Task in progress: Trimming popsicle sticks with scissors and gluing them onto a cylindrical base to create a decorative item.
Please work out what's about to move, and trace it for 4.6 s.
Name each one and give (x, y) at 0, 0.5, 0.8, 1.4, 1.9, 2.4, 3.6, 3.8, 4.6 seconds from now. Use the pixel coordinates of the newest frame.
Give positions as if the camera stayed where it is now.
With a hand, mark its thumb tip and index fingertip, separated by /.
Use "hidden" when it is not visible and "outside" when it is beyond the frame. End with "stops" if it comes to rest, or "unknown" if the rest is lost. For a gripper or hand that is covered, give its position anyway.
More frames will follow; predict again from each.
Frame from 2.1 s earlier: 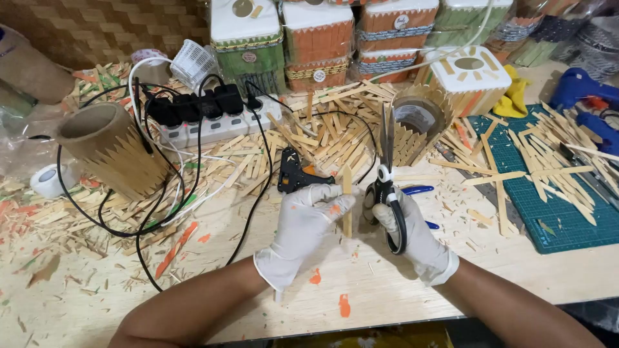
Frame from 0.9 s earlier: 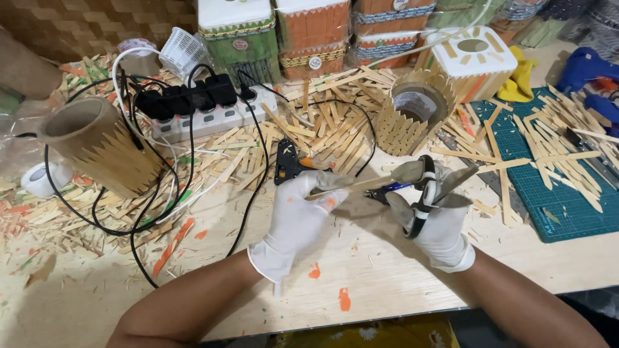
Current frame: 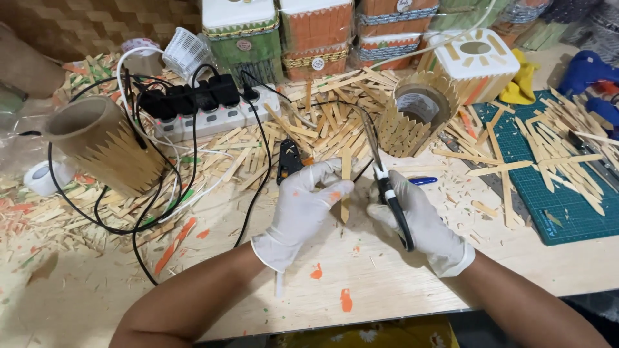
black and white scissors: (381, 174) (364, 182) (365, 183) (370, 183) (367, 181) (382, 167) (364, 187) stops
pointed wooden popsicle stick: (346, 186) (349, 194) (351, 195) (354, 196) (352, 195) (335, 170) (347, 200) (347, 200) (351, 206)
left hand: (359, 187)/(352, 172) (357, 192)/(348, 176) (359, 194)/(348, 177) (361, 194)/(348, 174) (359, 194)/(347, 176) (334, 174)/(341, 190) (359, 187)/(347, 176) (360, 188)/(347, 174) (363, 191)/(350, 178)
right hand: (366, 207)/(373, 195) (358, 216)/(365, 207) (351, 220)/(360, 212) (349, 213)/(363, 216) (344, 215)/(362, 222) (359, 198)/(368, 207) (339, 223)/(350, 220) (349, 217)/(359, 217) (342, 224)/(357, 228)

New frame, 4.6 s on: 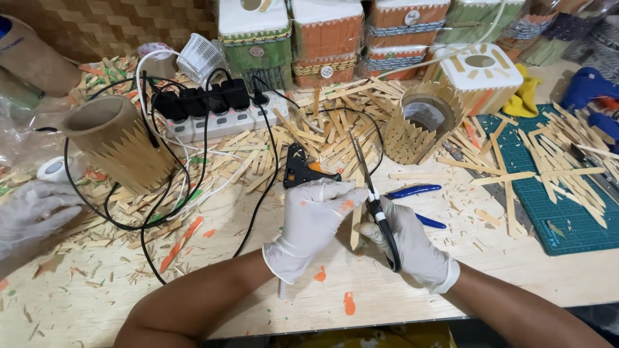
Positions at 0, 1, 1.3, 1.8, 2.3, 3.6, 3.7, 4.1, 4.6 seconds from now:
black and white scissors: (372, 194) (376, 182) (406, 160) (477, 132) (413, 170) (369, 189) stops
pointed wooden popsicle stick: (357, 210) (355, 211) (363, 216) (397, 186) (361, 128) (370, 137) stops
left hand: (369, 195)/(356, 183) (370, 197)/(357, 183) (375, 213)/(366, 196) (373, 210)/(369, 199) (352, 173)/(351, 168) (361, 183)/(354, 175) (361, 184)/(354, 174) (363, 187)/(354, 177) (364, 190)/(355, 182)
right hand: (348, 226)/(362, 232) (351, 213)/(365, 219) (376, 192)/(380, 194) (428, 161)/(430, 165) (382, 203)/(384, 194) (364, 227)/(367, 217) (363, 227)/(365, 215) (364, 227)/(365, 214) (357, 227)/(368, 218)

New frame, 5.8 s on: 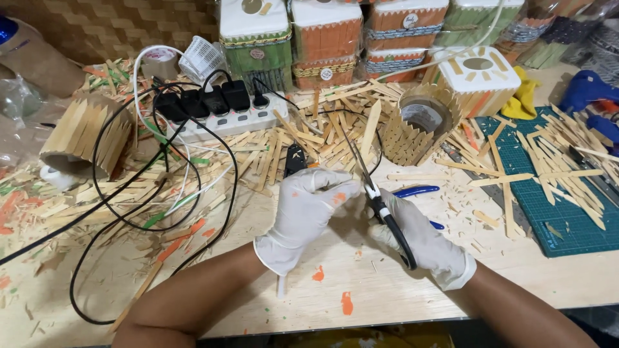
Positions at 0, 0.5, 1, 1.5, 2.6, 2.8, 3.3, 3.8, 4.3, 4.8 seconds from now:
pointed wooden popsicle stick: (368, 139) (371, 143) (372, 146) (360, 137) (360, 171) (359, 172) (362, 177) (360, 179) (356, 171) (357, 177)
left hand: (364, 190)/(355, 179) (365, 193)/(356, 182) (370, 197)/(361, 186) (354, 180)/(344, 170) (357, 184)/(350, 177) (356, 187)/(351, 178) (360, 191)/(354, 182) (359, 187)/(350, 182) (357, 180)/(350, 174) (362, 187)/(355, 180)
right hand: (363, 230)/(366, 218) (363, 233)/(367, 219) (352, 229)/(367, 223) (355, 230)/(368, 216) (357, 226)/(366, 218) (363, 224)/(370, 215) (358, 231)/(371, 222) (357, 234)/(376, 225) (365, 229)/(365, 220) (361, 232)/(367, 220)

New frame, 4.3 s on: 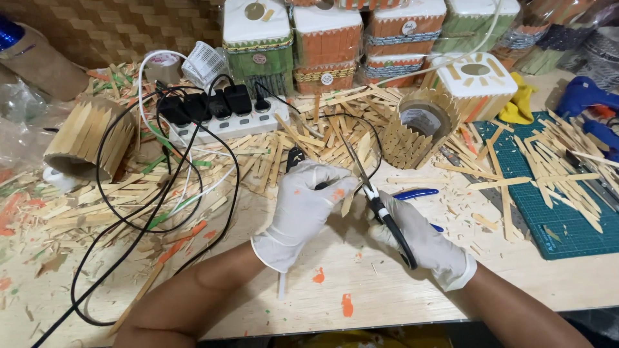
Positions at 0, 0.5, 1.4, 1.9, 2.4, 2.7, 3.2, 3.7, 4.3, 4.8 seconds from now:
pointed wooden popsicle stick: (356, 174) (357, 179) (360, 184) (347, 170) (356, 191) (350, 193) (351, 200) (343, 187) (348, 200) (350, 203)

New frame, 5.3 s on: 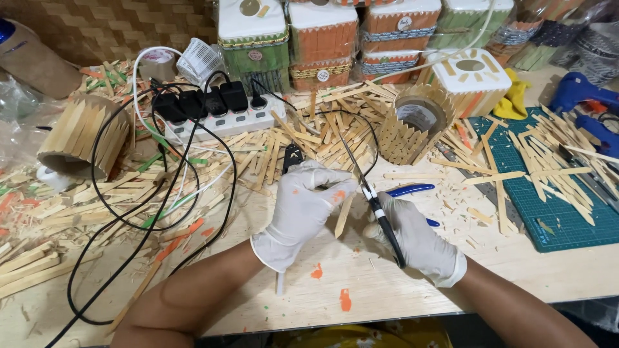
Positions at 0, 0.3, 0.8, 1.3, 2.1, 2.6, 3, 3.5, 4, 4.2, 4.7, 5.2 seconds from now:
black and white scissors: (368, 191) (367, 187) (393, 181) (423, 182) (371, 185) (367, 189) (367, 188) (370, 190) (366, 189) (370, 187) (371, 190) (372, 193)
pointed wooden popsicle stick: (349, 198) (335, 177) (361, 198) (360, 160) (352, 130) (368, 139) (368, 138) (367, 141) (361, 130) (369, 139) (370, 143) (370, 146)
left hand: (355, 186)/(351, 176) (341, 168)/(335, 160) (342, 194)/(347, 199) (368, 206)/(357, 192) (350, 178)/(346, 167) (358, 187)/(350, 174) (359, 189)/(351, 174) (362, 193)/(356, 182) (354, 183)/(347, 171) (361, 189)/(353, 177) (362, 195)/(354, 180) (363, 196)/(354, 181)
right hand: (360, 231)/(375, 227) (361, 220)/(367, 216) (366, 210)/(378, 196) (380, 196)/(395, 193) (362, 211)/(368, 208) (353, 221)/(362, 215) (354, 221)/(364, 214) (357, 220)/(372, 222) (361, 222)/(367, 217) (364, 217)/(368, 213) (359, 224)/(370, 217) (357, 227)/(371, 223)

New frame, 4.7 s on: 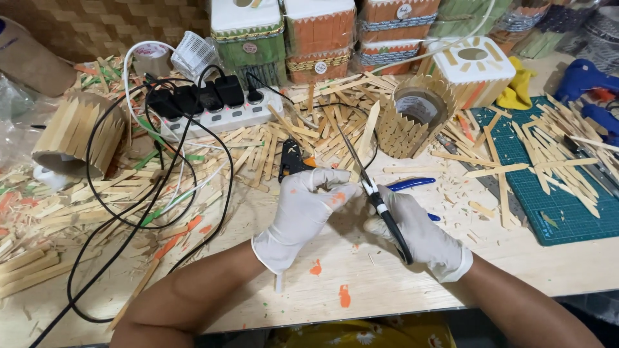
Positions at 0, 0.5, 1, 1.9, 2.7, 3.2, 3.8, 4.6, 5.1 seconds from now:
pointed wooden popsicle stick: (368, 137) (367, 141) (359, 132) (352, 162) (353, 166) (354, 170) (348, 163) (351, 171) (352, 173)
left hand: (359, 191)/(351, 176) (360, 192)/(351, 176) (350, 180)/(342, 167) (354, 177)/(346, 164) (356, 182)/(348, 170) (359, 184)/(351, 173) (350, 177)/(344, 167) (356, 187)/(349, 173) (356, 184)/(349, 168)
right hand: (357, 220)/(368, 213) (355, 223)/(369, 219) (364, 207)/(373, 204) (361, 214)/(369, 207) (358, 218)/(367, 208) (353, 215)/(370, 211) (362, 221)/(366, 210) (357, 222)/(366, 214) (352, 216)/(366, 216)

